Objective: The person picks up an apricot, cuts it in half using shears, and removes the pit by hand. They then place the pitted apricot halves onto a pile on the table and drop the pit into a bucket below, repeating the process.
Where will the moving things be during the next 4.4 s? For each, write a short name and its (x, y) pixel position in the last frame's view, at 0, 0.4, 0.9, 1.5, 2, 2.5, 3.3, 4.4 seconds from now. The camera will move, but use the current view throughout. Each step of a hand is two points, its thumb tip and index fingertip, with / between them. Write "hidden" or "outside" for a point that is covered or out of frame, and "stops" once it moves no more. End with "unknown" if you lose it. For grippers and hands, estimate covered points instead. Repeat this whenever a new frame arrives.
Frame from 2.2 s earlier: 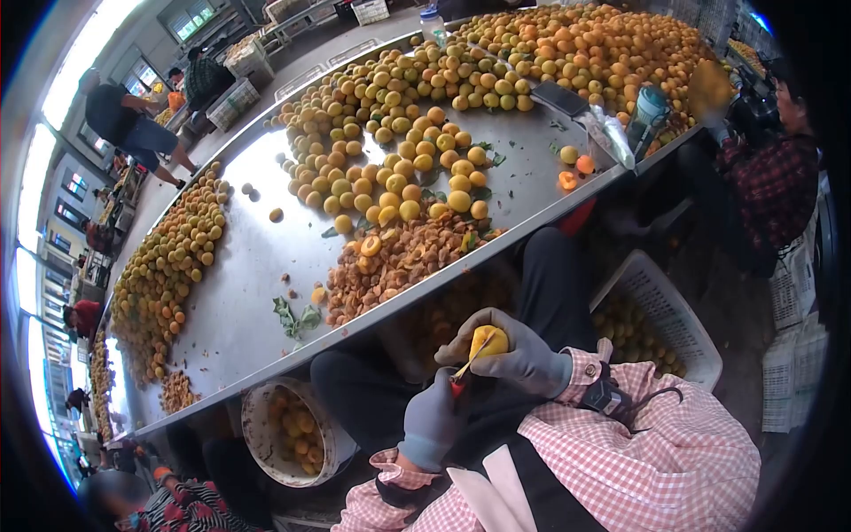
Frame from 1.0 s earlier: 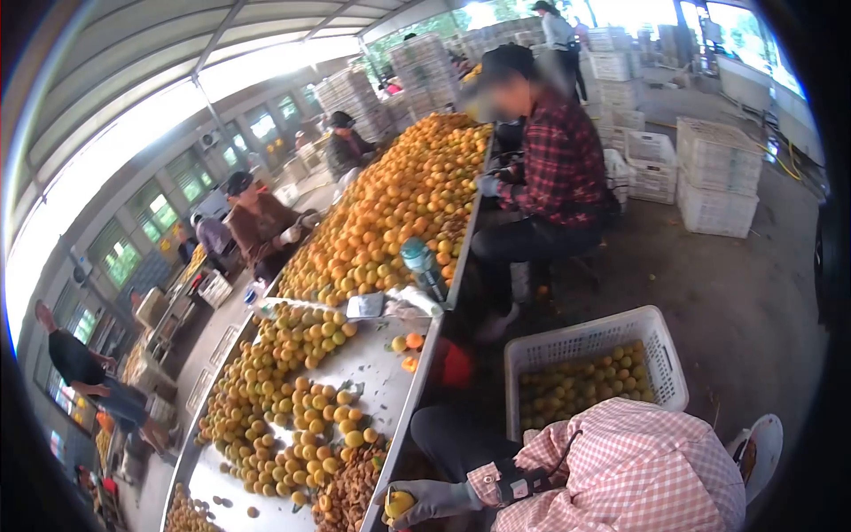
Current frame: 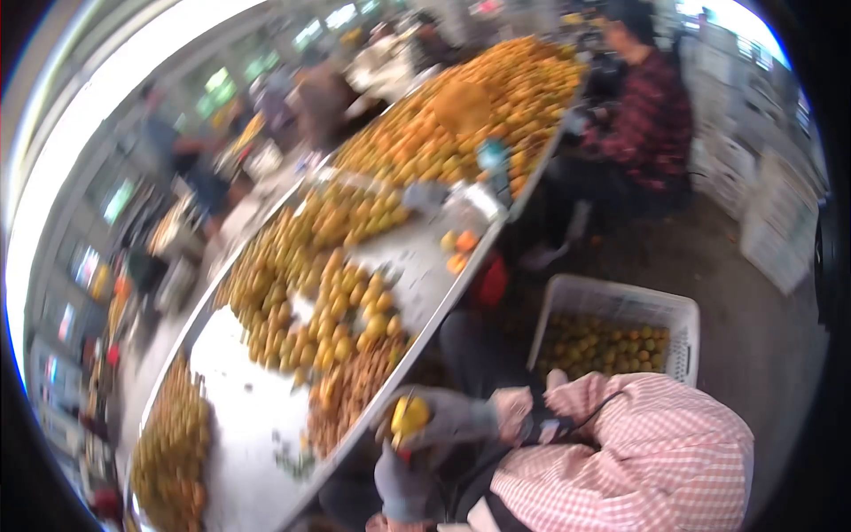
yellow apricot: (410, 416) (414, 422) (398, 424) (396, 415) (392, 409) (394, 409) (397, 417) (403, 395)
left hand: (400, 443)/(391, 427) (428, 452)/(411, 444) (420, 454)/(404, 449) (425, 443)/(411, 433) (422, 439)/(405, 429) (429, 436)/(415, 423) (430, 441)/(418, 427) (408, 450)/(402, 443)
right hand: (404, 444)/(386, 418) (407, 445)/(392, 423) (396, 436)/(378, 419) (397, 409)/(378, 410) (389, 427)/(375, 405) (401, 398)/(380, 404) (399, 423)/(381, 411) (404, 384)/(395, 397)

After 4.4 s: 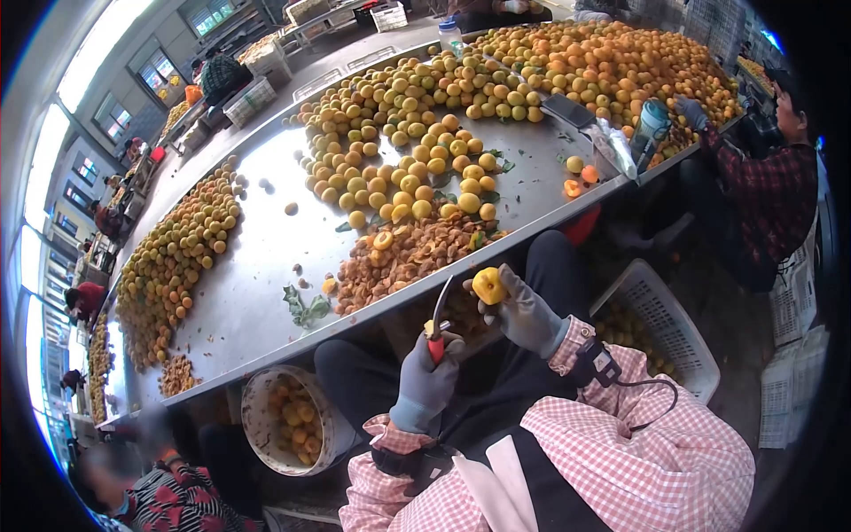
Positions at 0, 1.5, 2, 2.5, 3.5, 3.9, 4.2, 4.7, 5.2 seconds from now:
yellow apricot: (489, 285) hidden (488, 284) (491, 284) (489, 324) (487, 325) (491, 322) (500, 331) (508, 321)
red-handled curved knife: (436, 338) (490, 348) (419, 260) (411, 245) stops
left hand: (459, 347)/(455, 336) (501, 357)/(476, 294) (437, 258)/(419, 233) (476, 291)/(454, 240) (513, 344)/(470, 311) (507, 328)/(477, 316) (518, 343)/(477, 303) (528, 349)/(485, 301) (537, 334)/(488, 313)
right hand: (500, 273)/(478, 283) (466, 340)/(451, 330) (492, 259)/(477, 270) (496, 250)/(479, 265) (482, 285)/(478, 300) (487, 283)/(487, 301) (482, 290)/(465, 295) (490, 307)/(475, 282) (509, 280)/(500, 294)

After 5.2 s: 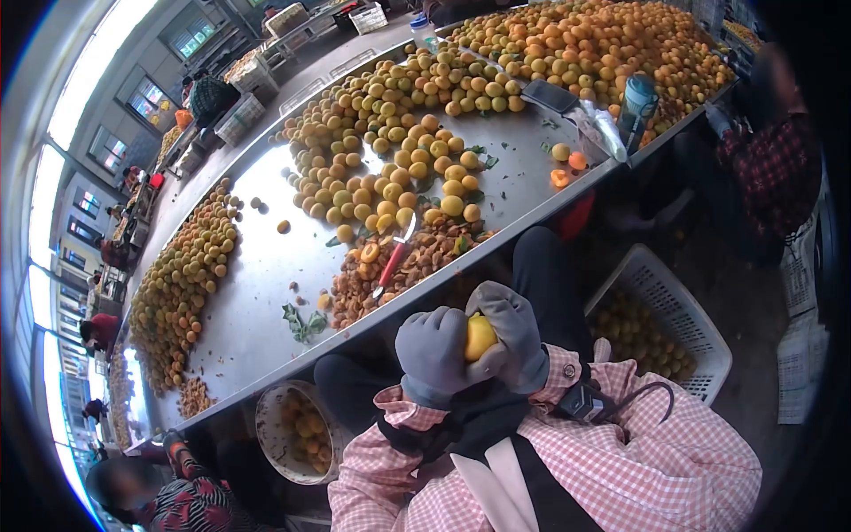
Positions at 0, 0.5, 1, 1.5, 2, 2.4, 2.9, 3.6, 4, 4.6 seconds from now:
yellow apricot: (479, 338) (468, 314) (483, 271) (500, 295) (508, 298) (495, 294) (474, 316) (482, 336) (511, 276) (500, 331)
red-handled curved knife: (395, 257) (395, 257) (399, 248) (395, 256) (378, 254) (366, 258) (401, 301) (425, 338) (396, 338) (461, 372)
left hand: (511, 349)/(460, 329) (478, 314)/(462, 321) (388, 268)/(373, 260) (398, 283)/(384, 271) (385, 276)/(371, 268) (376, 281)/(369, 269) (419, 343)/(419, 317) (462, 348)/(461, 342) (429, 340)/(436, 335) (482, 383)/(486, 372)
right hand: (476, 297)/(469, 311) (472, 283)/(467, 294) (508, 252)/(473, 262) (505, 306)/(485, 281) (509, 294)/(487, 288) (478, 277)/(465, 272) (444, 295)/(430, 298) (463, 332)/(456, 324) (518, 291)/(500, 252) (490, 354)/(478, 313)

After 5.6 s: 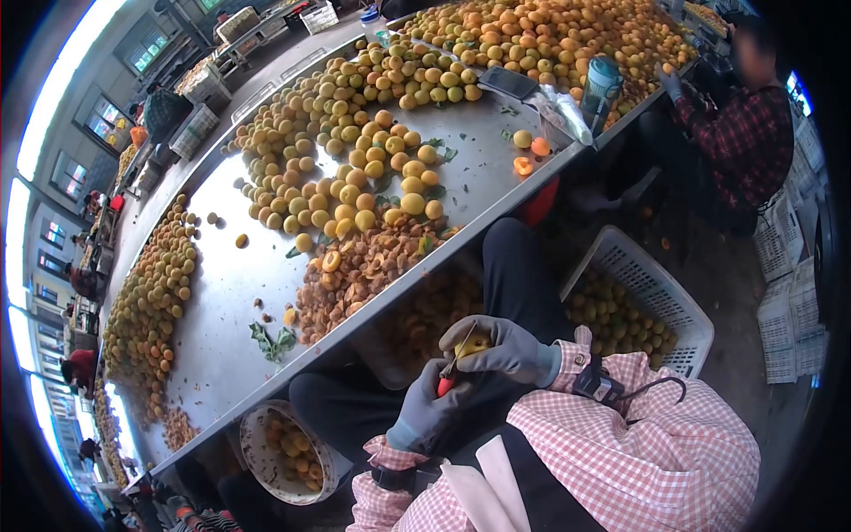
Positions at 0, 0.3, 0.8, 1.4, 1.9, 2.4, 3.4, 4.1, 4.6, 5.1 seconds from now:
yellow apricot: (472, 347) (472, 338) (465, 352) (460, 358) (450, 339) (453, 336) (441, 349) (452, 378) (443, 360) (457, 353)
right hand: (464, 370)/(445, 340) (464, 359)/(445, 320) (459, 387)/(437, 340) (455, 393)/(434, 347) (445, 343)/(426, 327) (445, 335)/(427, 325) (427, 388)/(413, 346) (440, 406)/(423, 386) (454, 399)/(410, 358) (452, 378)/(431, 342)

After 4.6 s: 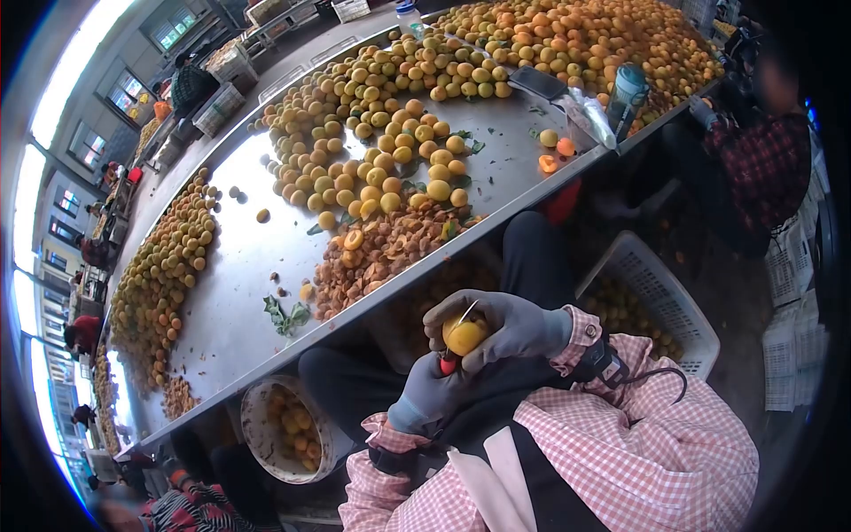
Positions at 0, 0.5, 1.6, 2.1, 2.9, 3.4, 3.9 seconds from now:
yellow apricot: (465, 332) (478, 328) (484, 333) (486, 340) (463, 326) (458, 321) (450, 326)
red-handled curved knife: (449, 352) (456, 356) (457, 367) (458, 375) (443, 346) (440, 347) (431, 336)
left hand: (475, 367)/(473, 346) (479, 369)/(486, 355) (467, 372)/(459, 355) (475, 382)/(469, 357) (462, 345)/(451, 320) (451, 342)/(437, 326) (449, 329)/(436, 310)
right hand: (472, 373)/(432, 328) (472, 352)/(453, 316) (478, 366)/(462, 320) (485, 374)/(463, 335) (438, 346)/(441, 309) (439, 336)/(440, 301) (427, 349)/(425, 300)

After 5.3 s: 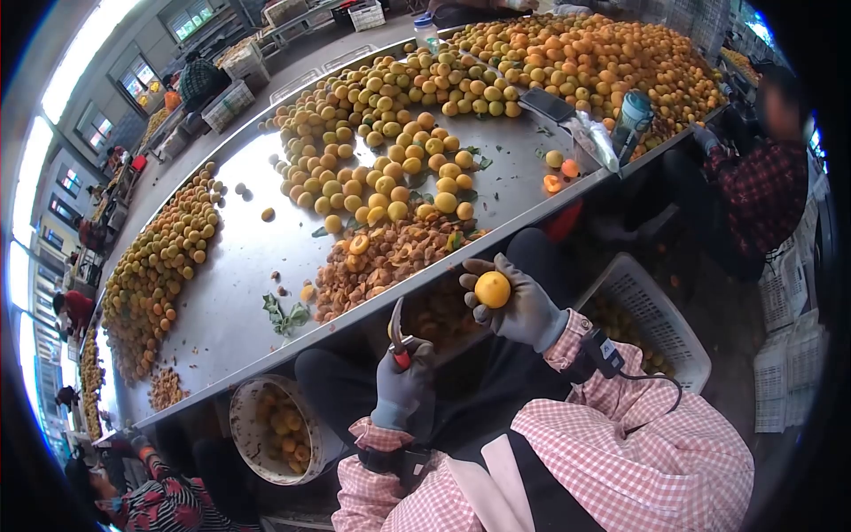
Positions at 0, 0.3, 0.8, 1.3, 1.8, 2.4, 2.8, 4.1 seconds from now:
yellow apricot: (492, 289) (484, 292) (472, 308) (453, 369) (451, 367) (452, 366) (452, 364) (507, 195)
red-handled curved knife: (399, 348) (389, 348) (395, 352) (425, 347) (427, 346) (427, 348) (428, 348) (434, 347)
right hand: (503, 258)/(470, 266) (498, 260)/(463, 276) (480, 280)/(448, 305) (446, 357)/(433, 361) (446, 352)/(431, 358) (450, 368)/(435, 360) (448, 367)/(435, 356) (515, 189)/(502, 180)

